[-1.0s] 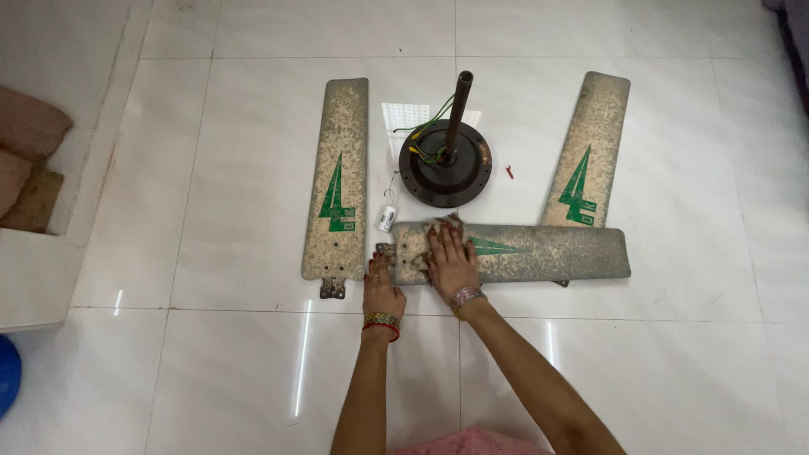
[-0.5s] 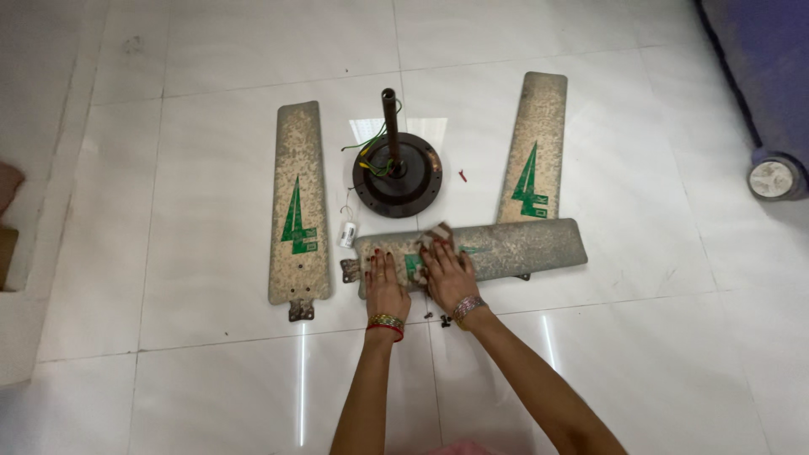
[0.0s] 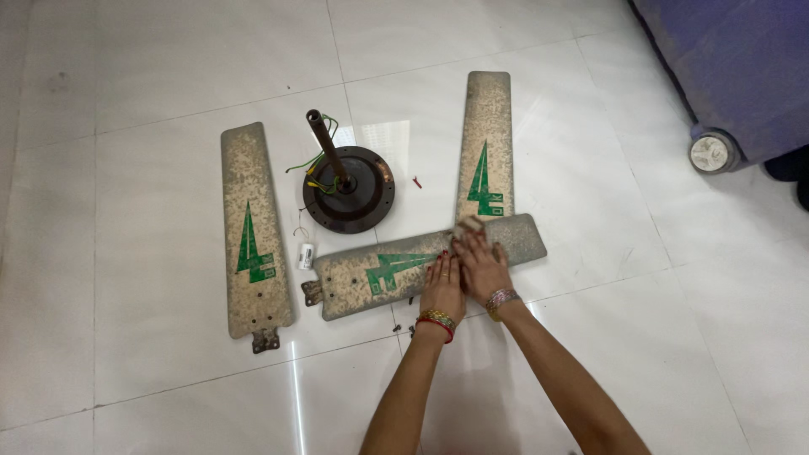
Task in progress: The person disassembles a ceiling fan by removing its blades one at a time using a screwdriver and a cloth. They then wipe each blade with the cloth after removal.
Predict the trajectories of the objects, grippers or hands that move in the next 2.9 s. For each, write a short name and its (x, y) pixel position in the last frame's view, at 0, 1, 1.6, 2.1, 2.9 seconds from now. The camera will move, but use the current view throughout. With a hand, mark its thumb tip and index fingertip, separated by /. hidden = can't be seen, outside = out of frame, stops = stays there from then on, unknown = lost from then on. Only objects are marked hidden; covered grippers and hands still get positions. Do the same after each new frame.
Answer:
dirty brownish cloth: (470, 240) (535, 245) (494, 239) (486, 235) (445, 246)
left hand: (457, 289)/(452, 257) (460, 295)/(469, 267) (464, 299)/(470, 267) (464, 301)/(469, 266) (426, 298)/(423, 268)
right hand: (465, 265)/(462, 242) (520, 252)/(541, 234) (486, 264)/(491, 236) (482, 265)/(487, 236) (445, 271)/(444, 245)

